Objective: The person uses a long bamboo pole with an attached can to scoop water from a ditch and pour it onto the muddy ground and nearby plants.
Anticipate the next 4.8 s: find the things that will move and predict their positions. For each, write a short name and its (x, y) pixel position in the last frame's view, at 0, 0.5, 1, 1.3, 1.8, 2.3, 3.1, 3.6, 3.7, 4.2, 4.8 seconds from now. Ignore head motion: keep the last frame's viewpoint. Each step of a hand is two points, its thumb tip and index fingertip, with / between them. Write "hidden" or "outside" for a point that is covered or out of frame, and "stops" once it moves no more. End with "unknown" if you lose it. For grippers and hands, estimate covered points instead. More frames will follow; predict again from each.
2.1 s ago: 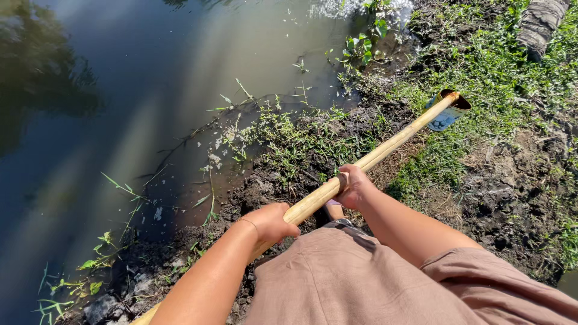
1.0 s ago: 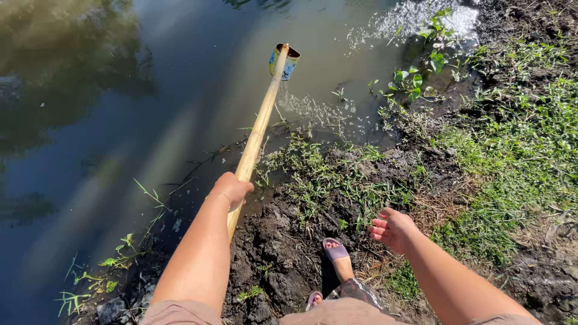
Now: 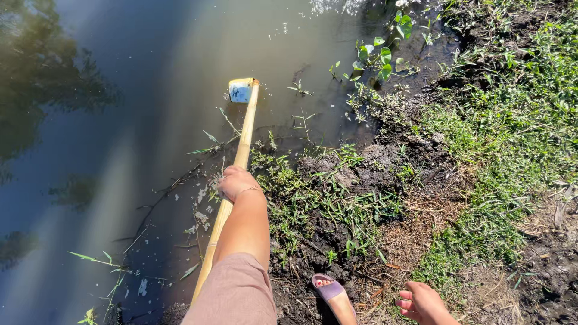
bamboo pole with attached can: (242, 158) (253, 154) (258, 162) (250, 200) (280, 269) outside outside outside outside outside outside
left hand: (242, 181)/(224, 169) (253, 184)/(238, 184) (264, 201)/(257, 202) (251, 261)/(249, 262) outside outside outside outside outside outside outside
right hand: (409, 284)/(406, 284) (415, 278)/(412, 278) (401, 270)/(398, 270) (391, 268)/(386, 268) (340, 304)/(336, 307) outside outside outside outside outside outside

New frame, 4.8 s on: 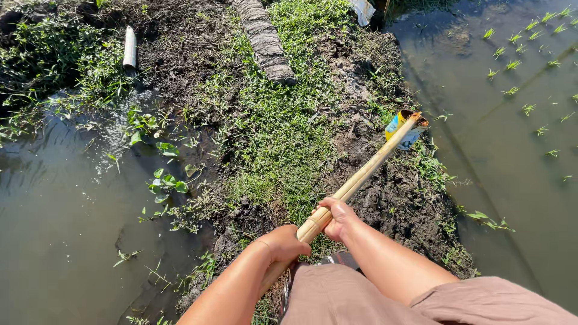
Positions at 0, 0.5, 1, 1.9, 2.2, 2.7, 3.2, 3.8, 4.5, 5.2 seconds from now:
bamboo pole with attached can: (342, 196) (346, 169) (346, 157) (337, 148) (335, 147) (337, 146) (338, 143) (338, 147) stops
left hand: (309, 255)/(299, 242) (313, 213)/(305, 208) (314, 197)/(306, 193) (310, 189)/(301, 185) (309, 186)/(302, 184) (310, 186)/(303, 185) (312, 184)/(305, 183) (314, 190)/(306, 188) (316, 197)/(309, 191) (322, 197)/(309, 192)
right hand: (320, 201)/(321, 203) (325, 176)/(326, 178) (325, 165)/(326, 169) (318, 158)/(320, 161) (318, 155)/(320, 158) (321, 155)/(322, 159) (321, 152)/(322, 155) (321, 157)/(323, 159) stops

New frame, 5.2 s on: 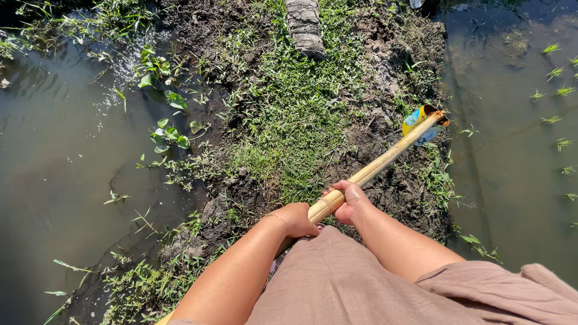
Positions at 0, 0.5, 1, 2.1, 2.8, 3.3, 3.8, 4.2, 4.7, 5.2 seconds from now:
bamboo pole with attached can: (354, 182) (345, 185) (294, 192) (169, 209) (171, 198) (171, 195) (172, 193) (174, 194) (170, 195) (170, 192)
left hand: (319, 236)/(307, 222) (311, 240)/(302, 226) (266, 263)/(260, 251) (166, 287)/(164, 274) (166, 272)/(160, 264) (170, 261)/(170, 258) (171, 262)/(169, 257) stops
right hand: (333, 184)/(334, 187) (325, 188)/(325, 191) (279, 198)/(281, 201) (163, 224)/(171, 223) (164, 216)/(171, 216) (167, 212)/(174, 213) (169, 211)/(175, 213) (168, 211)/(176, 215) (165, 213)/(173, 215) (164, 211)/(171, 213)

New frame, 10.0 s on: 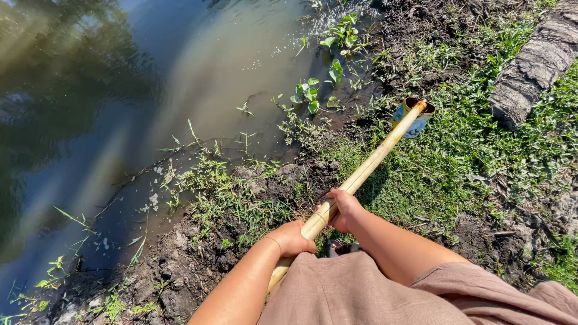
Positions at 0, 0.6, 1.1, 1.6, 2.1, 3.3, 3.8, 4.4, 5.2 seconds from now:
bamboo pole with attached can: (348, 188) (348, 192) (342, 181) (315, 136) (270, 107) (231, 104) (243, 98) (251, 105) (232, 132)
left hand: (314, 250)/(307, 233) (316, 251)/(311, 237) (310, 237)/(304, 227) (277, 204)/(276, 202) (252, 175)/(248, 173) (233, 127)/(224, 127) (242, 113)/(234, 111) (249, 131)/(245, 129) (205, 196)/(203, 195)
right hand: (328, 193)/(329, 198) (330, 197)/(332, 203) (324, 188)/(324, 194) (301, 144)/(302, 149) (305, 120)/(301, 128) (376, 177)/(376, 185) (336, 160)/(338, 163) (347, 189)/(349, 192) (295, 173)/(296, 175)

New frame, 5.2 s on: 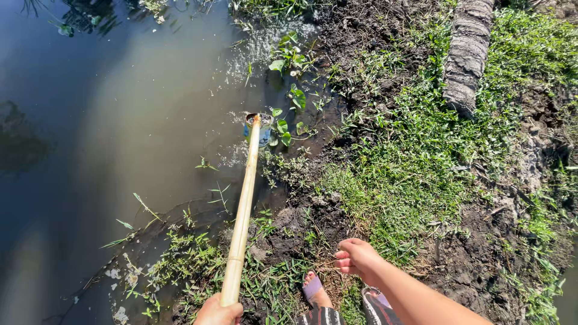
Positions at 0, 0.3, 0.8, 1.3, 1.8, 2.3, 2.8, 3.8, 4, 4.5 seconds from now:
bamboo pole with attached can: (242, 217) (281, 228) (407, 218) (512, 222) (531, 200) (528, 148) (539, 117) (549, 122) stops
left hand: (240, 309)/(236, 308) outside outside/(349, 310) (453, 295)/(448, 280) (463, 226)/(449, 216) (473, 147)/(461, 144) (494, 112)/(478, 111) (512, 101)/(491, 102) stops
right hand: (341, 247)/(339, 246) (313, 256)/(312, 256) (378, 237)/(377, 238) (462, 223)/(456, 224) (488, 196)/(480, 199) (485, 149)/(480, 154) (502, 121)/(497, 128) (505, 123)/(495, 130) (504, 123)/(494, 131) (506, 121)/(498, 126)

